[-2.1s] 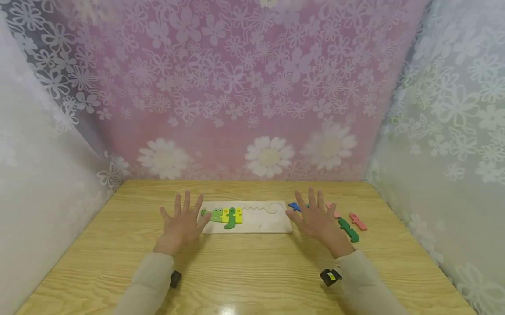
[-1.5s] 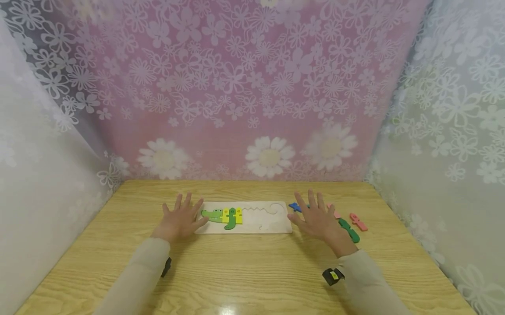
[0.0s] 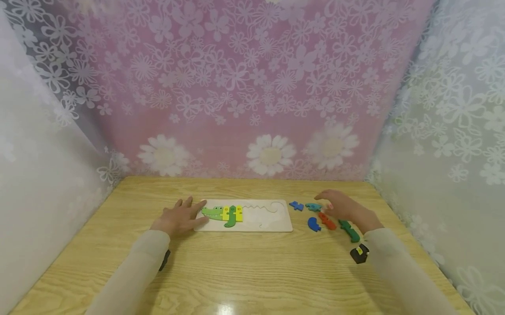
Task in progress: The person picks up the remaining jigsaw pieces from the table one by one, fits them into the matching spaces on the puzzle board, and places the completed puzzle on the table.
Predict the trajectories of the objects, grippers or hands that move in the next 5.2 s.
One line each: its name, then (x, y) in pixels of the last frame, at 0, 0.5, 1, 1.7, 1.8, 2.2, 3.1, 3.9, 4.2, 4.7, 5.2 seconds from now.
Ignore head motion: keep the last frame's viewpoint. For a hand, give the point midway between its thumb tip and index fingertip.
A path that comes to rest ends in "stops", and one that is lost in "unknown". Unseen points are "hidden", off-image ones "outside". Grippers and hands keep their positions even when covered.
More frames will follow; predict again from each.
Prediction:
red-orange jigsaw piece: (328, 222) (328, 222) (327, 223) (324, 222) (324, 223) (322, 223) (302, 214) (277, 213) (269, 211) (256, 212) (252, 213)
right hand: (322, 205) (326, 219) (325, 222) (324, 224) (324, 225) (323, 226) (303, 217) (279, 214) (271, 213) (258, 215) (252, 216)

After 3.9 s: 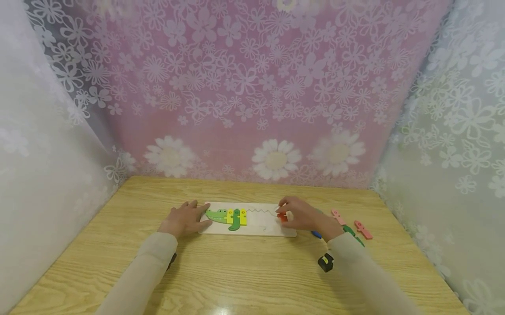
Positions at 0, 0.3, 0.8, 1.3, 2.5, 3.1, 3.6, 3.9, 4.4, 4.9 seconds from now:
red-orange jigsaw piece: (282, 217) (274, 215) (261, 216) (256, 217) (251, 219) stops
right hand: (284, 218) (276, 217) (263, 218) (256, 219) (252, 220) stops

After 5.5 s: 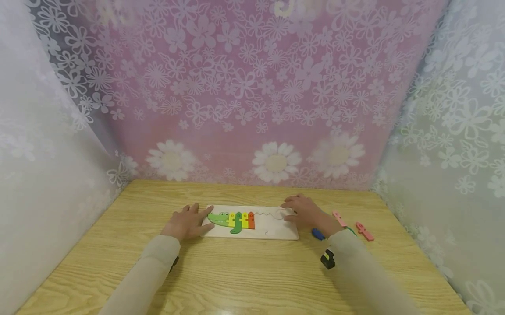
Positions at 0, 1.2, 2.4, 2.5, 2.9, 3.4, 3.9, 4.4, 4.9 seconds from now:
light pink jigsaw piece: (339, 219) (339, 219) (334, 218) (332, 217) (320, 213) (307, 211) (293, 215) (283, 218) (273, 219)
right hand: (288, 212) (341, 218) (334, 218) (332, 215) (321, 210) (308, 210) (294, 213) (285, 216) (275, 217)

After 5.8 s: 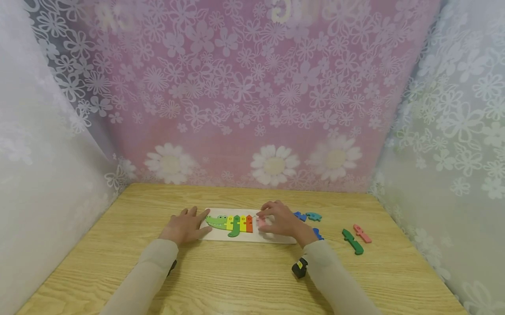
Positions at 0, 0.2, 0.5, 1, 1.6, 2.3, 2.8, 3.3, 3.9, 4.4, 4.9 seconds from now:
right hand: (263, 222) (261, 223) (259, 224) (257, 224) (257, 225) (262, 221) (287, 219) (313, 217) (339, 224) (357, 228) (368, 233)

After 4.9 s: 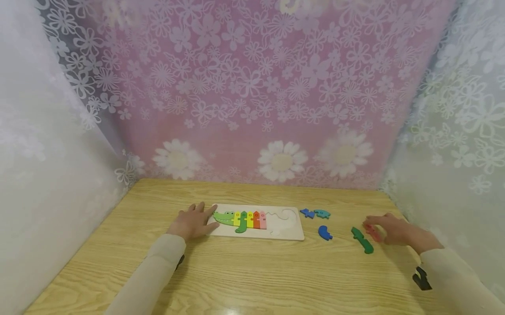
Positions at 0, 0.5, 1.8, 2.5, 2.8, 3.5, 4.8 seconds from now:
coral pink jigsaw piece: (372, 232) (370, 232) (350, 217) (319, 216) (310, 217) (294, 218) (276, 220)
right hand: (379, 232) (373, 233) (351, 217) (320, 214) (312, 216) (296, 217) (279, 220)

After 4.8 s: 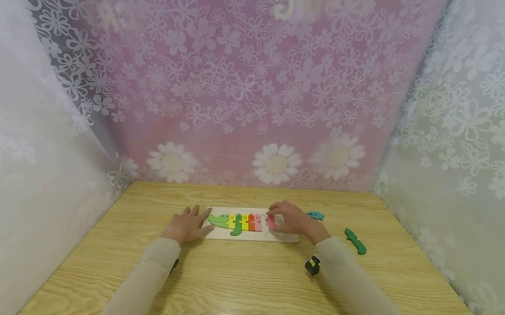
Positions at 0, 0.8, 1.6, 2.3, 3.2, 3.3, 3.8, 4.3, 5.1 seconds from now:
right hand: (274, 222) (268, 223) (267, 224) (272, 216) (269, 222) (269, 222) (278, 216) (299, 214) (326, 219)

